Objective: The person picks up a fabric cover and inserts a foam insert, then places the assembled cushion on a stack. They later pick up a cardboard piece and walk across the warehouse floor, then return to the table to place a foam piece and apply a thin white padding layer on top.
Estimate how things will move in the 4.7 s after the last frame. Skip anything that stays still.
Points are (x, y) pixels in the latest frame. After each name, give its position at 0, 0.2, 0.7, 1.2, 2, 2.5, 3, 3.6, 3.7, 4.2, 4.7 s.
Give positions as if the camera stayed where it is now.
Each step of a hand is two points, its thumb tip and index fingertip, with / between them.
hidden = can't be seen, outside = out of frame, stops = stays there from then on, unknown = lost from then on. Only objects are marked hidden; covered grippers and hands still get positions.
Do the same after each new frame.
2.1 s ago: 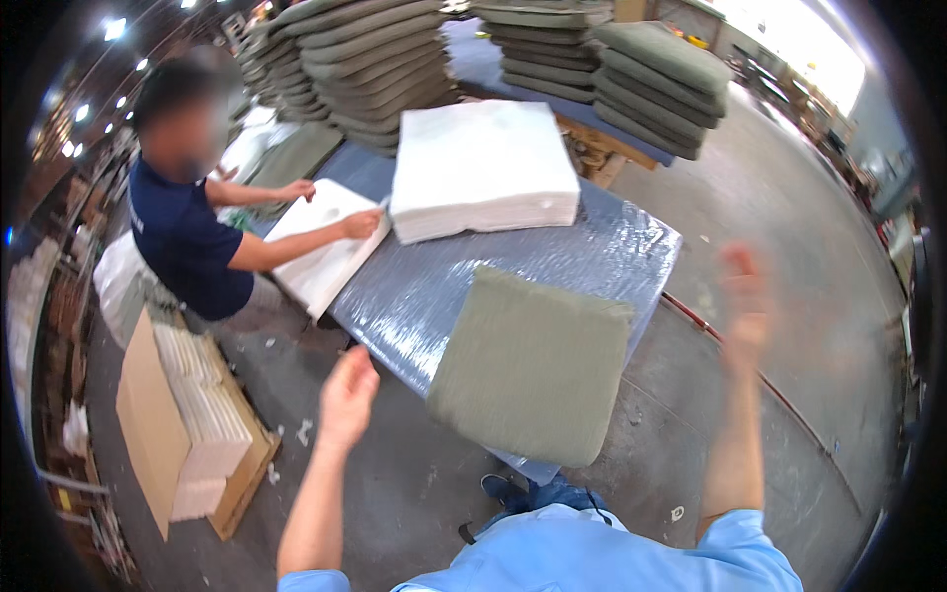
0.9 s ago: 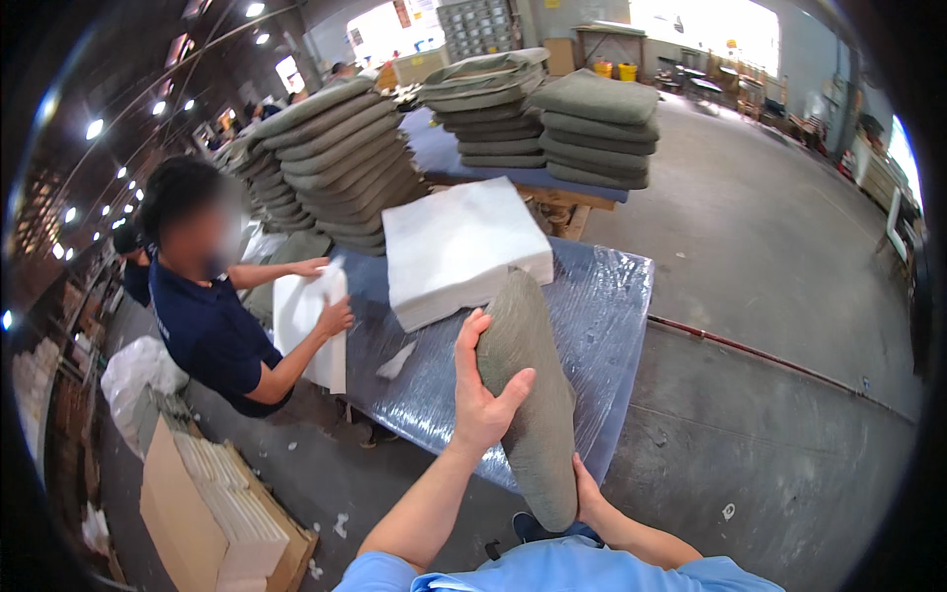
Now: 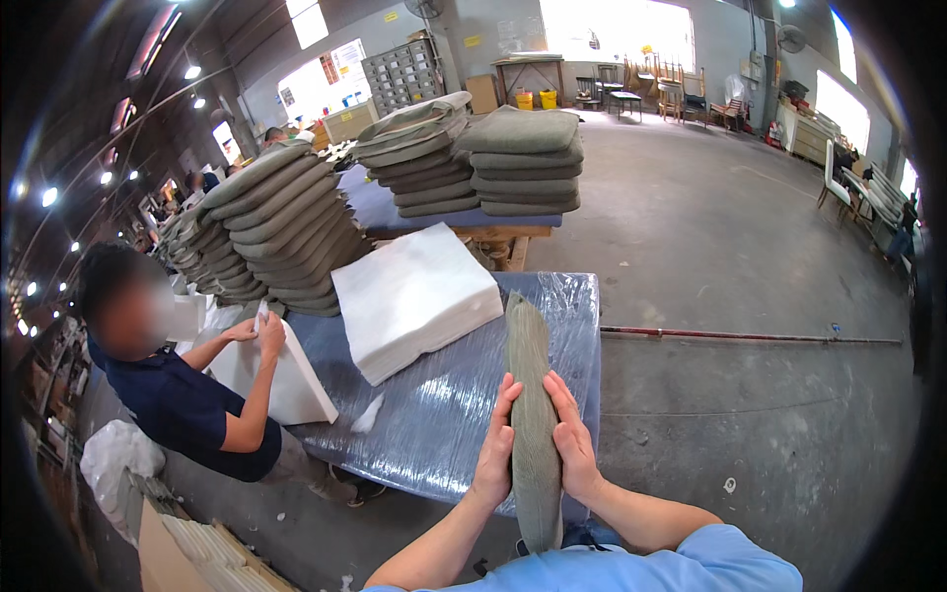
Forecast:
olive green fabric-covered cushion: (534, 419) (532, 416) (555, 423) (546, 425) (554, 421) (561, 422) (572, 424) (563, 421) (560, 422) (551, 424) (555, 431)
left hand: (505, 431)/(517, 384) (514, 405)/(525, 385) (530, 346)/(525, 331) (524, 306)/(537, 320) (523, 297)/(526, 308) (510, 277)/(513, 292) (526, 267)/(528, 287) (514, 294)/(536, 317) (519, 296)/(539, 322) (522, 304)/(541, 324) (550, 319)/(553, 331)
right hand: (560, 426)/(549, 381) (558, 418)/(550, 384) (554, 294)/(542, 316) (535, 284)/(543, 312) (549, 302)/(528, 322) (545, 307)/(529, 326) (550, 315)/(538, 327) (542, 289)/(541, 309) (532, 290)/(535, 312) (537, 280)/(534, 312) (523, 283)/(533, 300)

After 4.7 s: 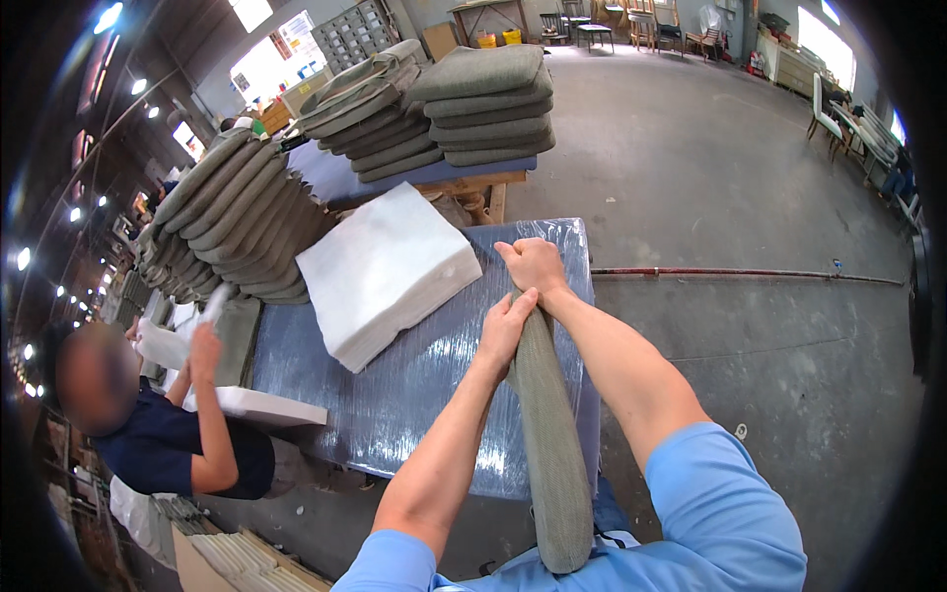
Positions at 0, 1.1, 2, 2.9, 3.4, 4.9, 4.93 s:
olive green fabric-covered cushion: (549, 422) (485, 402) (510, 444) (544, 387) (546, 380) stops
left hand: (532, 289)/(538, 300) (393, 420)/(406, 426) (379, 495)/(399, 487) (518, 414)/(525, 394) (554, 391)/(527, 337) (536, 256)/(517, 241) (539, 252)/(526, 242)
right hand: (497, 245)/(513, 263) (641, 319)/(605, 333) (607, 368)/(577, 384) (555, 353)/(553, 373) (577, 242)/(555, 247) (541, 233)/(547, 245) (541, 232)/(548, 246)

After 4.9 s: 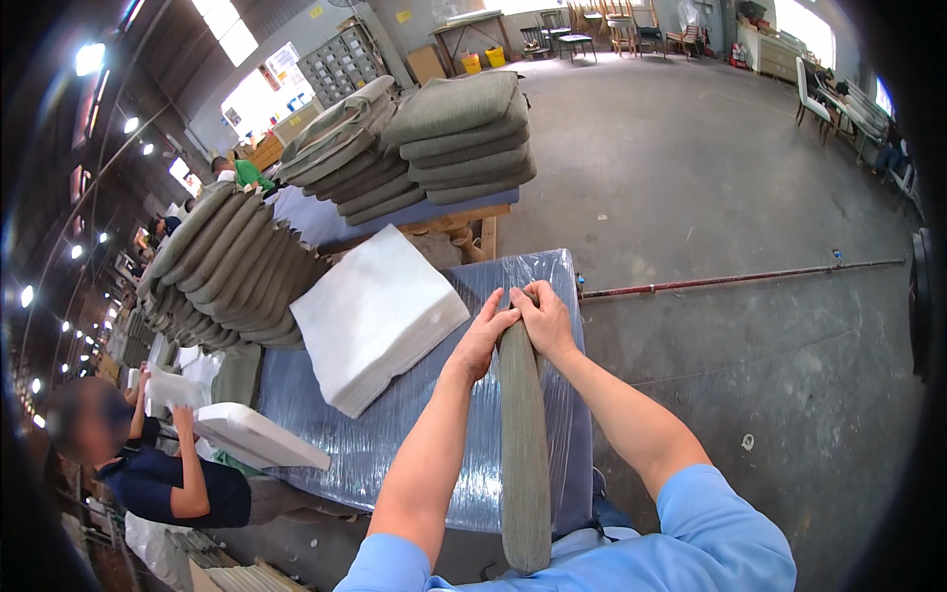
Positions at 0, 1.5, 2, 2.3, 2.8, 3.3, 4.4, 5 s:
olive green fabric-covered cushion: (524, 429) (538, 427) (531, 427) (534, 423) (533, 423) (560, 426) (476, 484) (468, 479)
left hand: (514, 308)/(504, 293) (524, 307)/(542, 323) (514, 301)/(522, 307) (511, 291)/(515, 295) (496, 275)/(503, 298) (516, 282)/(518, 295) (344, 458)/(372, 454) (357, 457)/(385, 446)
right hand: (515, 287)/(525, 298) (538, 302)/(544, 312) (544, 331)/(548, 324) (555, 310)/(557, 309) (536, 302)/(527, 315) (600, 304)/(589, 305) (596, 441)/(576, 450) (576, 459)/(562, 458)

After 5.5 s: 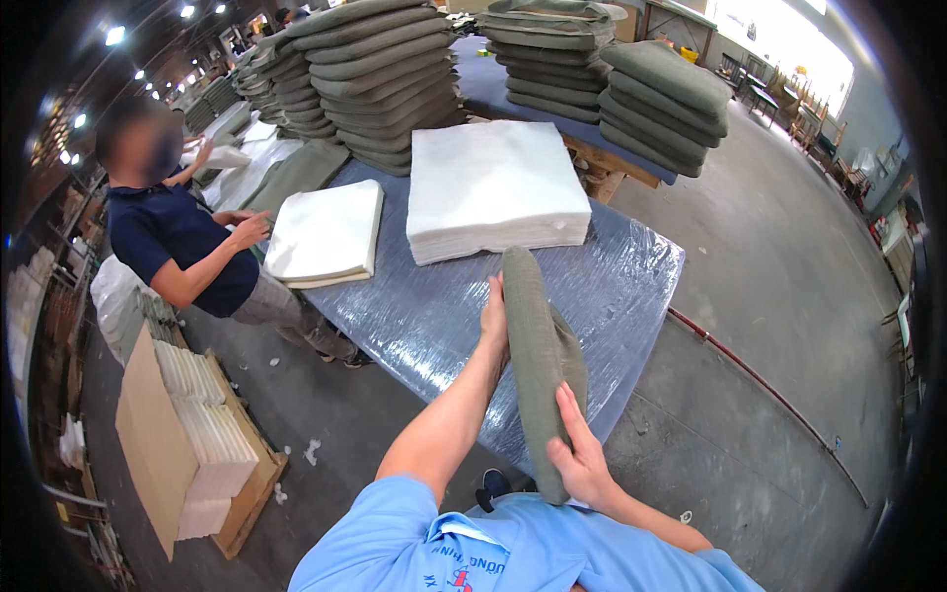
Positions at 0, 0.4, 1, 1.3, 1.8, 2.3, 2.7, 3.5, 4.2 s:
olive green fabric-covered cushion: (542, 370) (549, 368) (542, 370) (548, 365) (558, 352) (538, 368) (513, 397) (543, 383) (533, 401)
left hand: (490, 275)/(517, 279) (536, 368)/(522, 340) (534, 393)/(508, 354) (526, 332)/(519, 310) (518, 249)/(522, 238) (500, 273)/(506, 267) (502, 373)/(516, 377) (531, 420)/(549, 426) (538, 419)/(549, 427)
right hand: (559, 439)/(567, 392) (579, 353)/(569, 329) (558, 368)/(559, 344) (566, 338)/(562, 330) (552, 276)/(550, 253) (556, 292)/(553, 279) (561, 324)/(557, 314) (596, 380)/(582, 350) (575, 379)/(571, 363)

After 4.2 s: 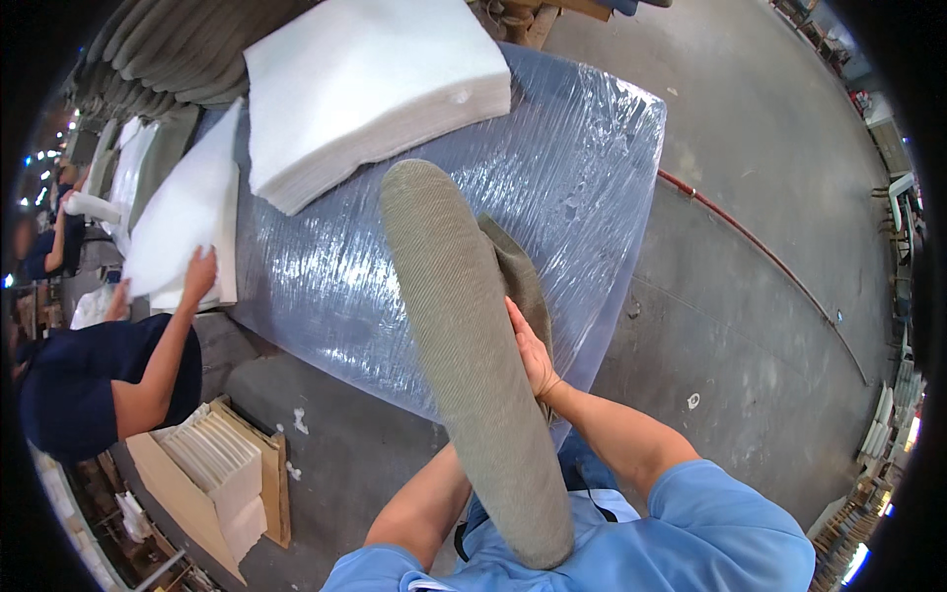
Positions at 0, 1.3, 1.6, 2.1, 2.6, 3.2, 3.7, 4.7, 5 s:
olive green fabric-covered cushion: (472, 360) (490, 307) (489, 297) (499, 291) (460, 332) (503, 293) (511, 291) (522, 329) (484, 329)
left hand: (487, 374)/(507, 370) (481, 404)/(514, 356) (477, 383)/(505, 341) (468, 338)/(462, 307) (387, 172)/(394, 117) (446, 234)/(449, 209) (461, 254)/(448, 229) (482, 337)/(501, 315) (417, 270)/(418, 212)

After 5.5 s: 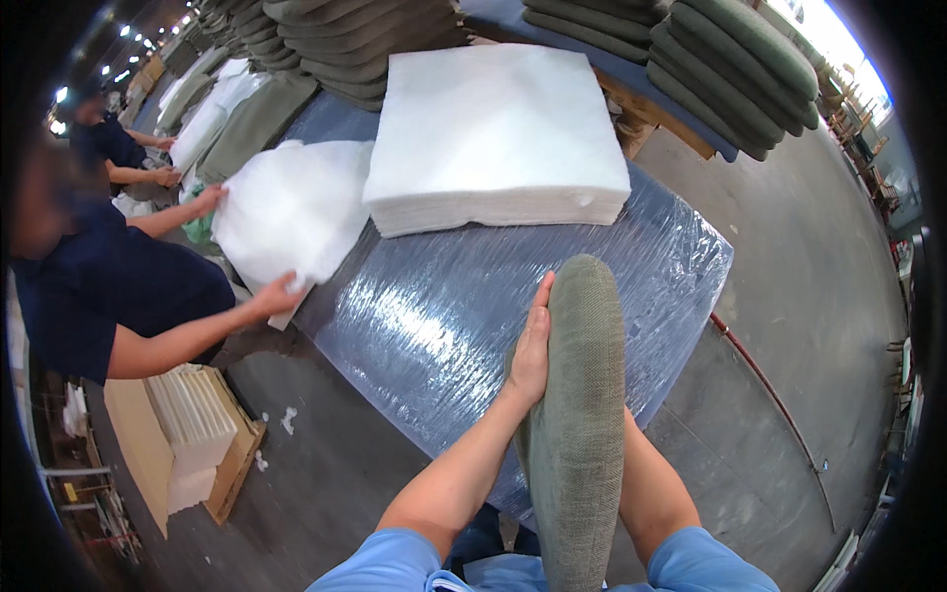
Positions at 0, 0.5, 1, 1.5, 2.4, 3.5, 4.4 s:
olive green fabric-covered cushion: (577, 422) (562, 428) (536, 423) (599, 444) (581, 520) (487, 578) (642, 531)
left hand: (543, 308)/(550, 274) (545, 409)/(530, 380) (524, 464)/(530, 456) (574, 490)/(566, 441) (492, 424)/(486, 388) (318, 558)/(342, 558) outside/(592, 587)
right hand: (602, 322)/(567, 307) (576, 376)/(565, 354) (565, 456)/(559, 429) (639, 455)/(683, 365) outside/(650, 586) (598, 577)/(572, 564) (678, 503)/(650, 516)

